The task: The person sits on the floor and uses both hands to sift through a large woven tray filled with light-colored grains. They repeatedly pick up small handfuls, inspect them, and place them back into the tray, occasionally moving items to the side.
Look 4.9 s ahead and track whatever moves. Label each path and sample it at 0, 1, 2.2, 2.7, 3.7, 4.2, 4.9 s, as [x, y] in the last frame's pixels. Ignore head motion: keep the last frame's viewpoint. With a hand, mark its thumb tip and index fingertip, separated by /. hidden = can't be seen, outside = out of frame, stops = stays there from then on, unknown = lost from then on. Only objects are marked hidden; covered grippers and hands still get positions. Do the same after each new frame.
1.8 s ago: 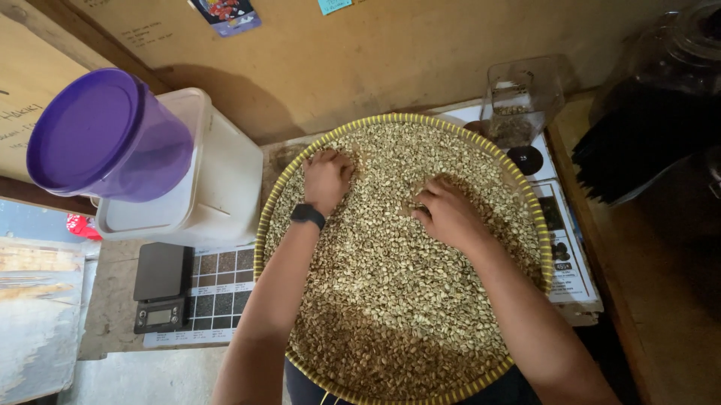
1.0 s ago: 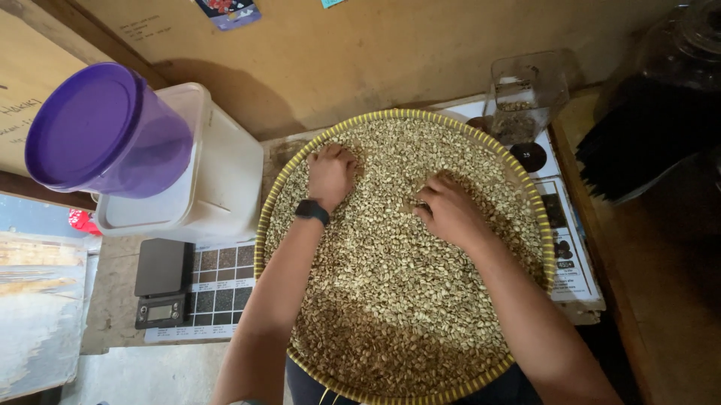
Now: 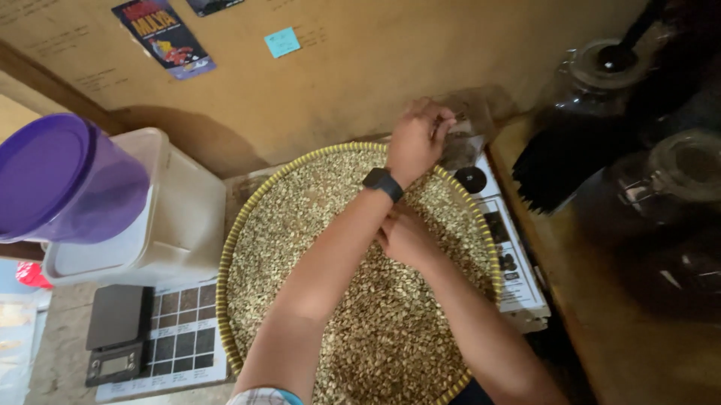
pale green coffee beans: [363, 283] [364, 280] [366, 284] [374, 281] [371, 279] [377, 270] [386, 267]
left hand: [454, 118]/[449, 117] [329, 174]/[330, 164] [402, 246]/[395, 211] [387, 290]/[397, 262] [395, 229]/[386, 198] [369, 239]/[373, 219] [344, 225]/[339, 205]
right hand: [376, 236]/[376, 224] [371, 240]/[372, 229] [392, 207]/[398, 198] [380, 224]/[390, 195] [424, 199]/[419, 193] [422, 200]/[420, 194] [427, 191]/[427, 196]

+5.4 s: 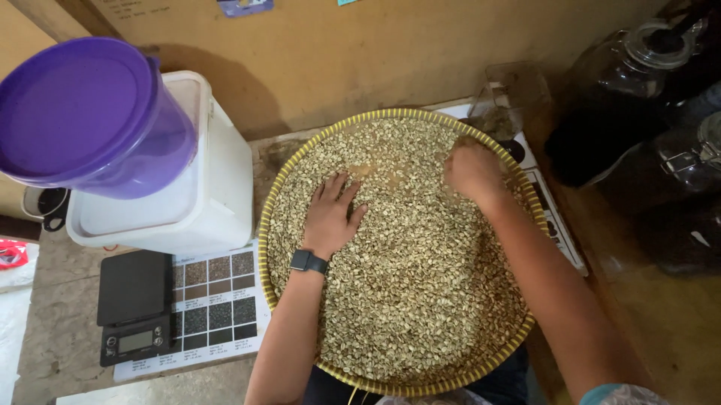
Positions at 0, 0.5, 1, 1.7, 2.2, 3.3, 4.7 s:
right hand: [449, 164]/[458, 167] [479, 127]/[476, 129] [416, 240]/[420, 199] [375, 239]/[364, 215] [440, 200]/[439, 200] [452, 195]/[451, 187] [439, 205]/[440, 203]

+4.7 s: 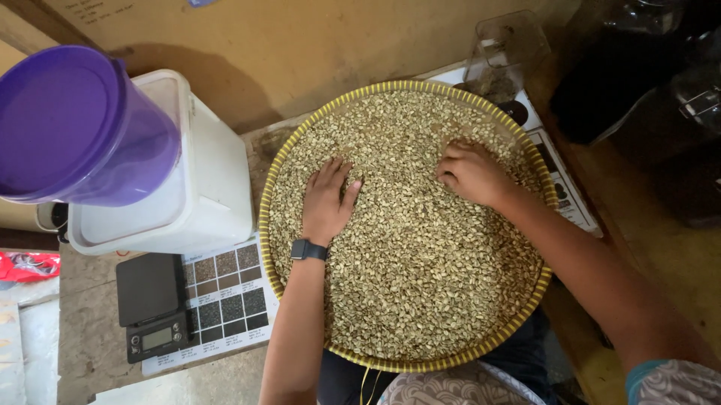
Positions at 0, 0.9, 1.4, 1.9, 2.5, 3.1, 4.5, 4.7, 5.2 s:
left hand: [358, 180]/[350, 163] [357, 181]/[350, 165] [359, 183]/[350, 166] [356, 182]/[348, 166] [357, 182]/[349, 166] [357, 187]/[350, 166] [493, 179]/[492, 172] [493, 173]/[491, 168] [499, 102]/[492, 105]
right hand: [441, 178]/[442, 175] [440, 148]/[436, 142] [394, 183]/[394, 178] [397, 184]/[396, 175] [406, 173]/[405, 172] [498, 81]/[496, 67] [538, 189]/[526, 184] stops

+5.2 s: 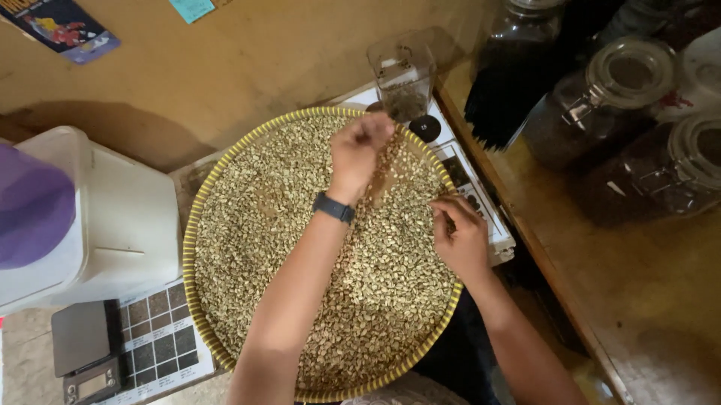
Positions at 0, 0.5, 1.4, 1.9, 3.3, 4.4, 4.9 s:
pale green coffee beans: [323, 252] [323, 252] [305, 255] [304, 247] [302, 245] [294, 253] [307, 249]
left hand: [394, 127]/[389, 130] [373, 90]/[372, 81] [383, 253]/[349, 198] [396, 285]/[398, 251] [346, 243]/[313, 210] [295, 292]/[287, 277] [282, 242]/[290, 247]
right hand: [440, 208]/[427, 206] [439, 208]/[424, 207] [424, 216]/[414, 210] [424, 209]/[412, 203] [414, 219]/[408, 216] stops

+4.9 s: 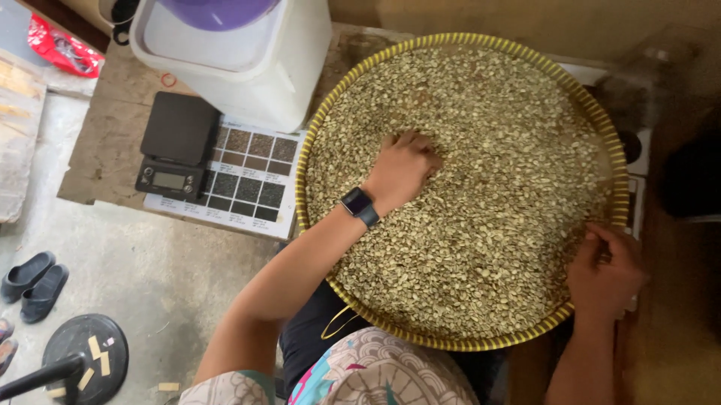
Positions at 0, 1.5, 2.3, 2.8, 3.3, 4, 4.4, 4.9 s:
pale green coffee beans: [461, 190] [491, 224] [448, 219] [451, 215] stops
left hand: [428, 165]/[432, 175] [610, 126]/[571, 101] [457, 219]/[450, 147] [529, 310]/[537, 234] [526, 250]/[534, 210] [413, 156]/[413, 181] [374, 169]/[409, 162] [395, 172]/[398, 178]
right hand: [599, 237]/[590, 227] [608, 246]/[600, 237] [576, 244]/[574, 232] [581, 241]/[575, 232] [585, 243]/[580, 234] [581, 243]/[573, 234] stops

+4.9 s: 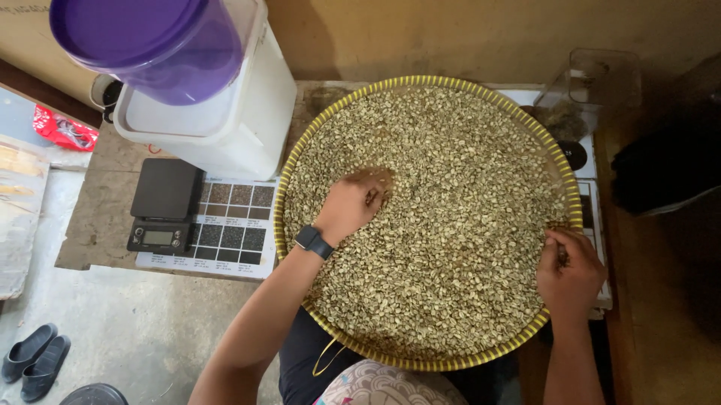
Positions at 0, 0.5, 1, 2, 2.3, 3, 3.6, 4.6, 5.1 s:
pale green coffee beans: [427, 222] [427, 222] [427, 224] [431, 236] [423, 231] [415, 227] [415, 225] [412, 237] [421, 235]
left hand: [378, 195]/[381, 200] [386, 198]/[389, 201] [397, 193]/[394, 192] [565, 100]/[583, 85] [401, 144]/[397, 123] [461, 269]/[454, 212] [416, 255]/[432, 212] [369, 179]/[365, 152] [362, 181]/[369, 155]
right hand: [555, 239]/[547, 232] [554, 240]/[546, 232] [555, 240]/[546, 229] [562, 250]/[552, 244] [553, 247]/[541, 240] [536, 246]/[530, 238] [534, 245]/[530, 236] [379, 217]/[423, 197] [344, 309]/[355, 259]

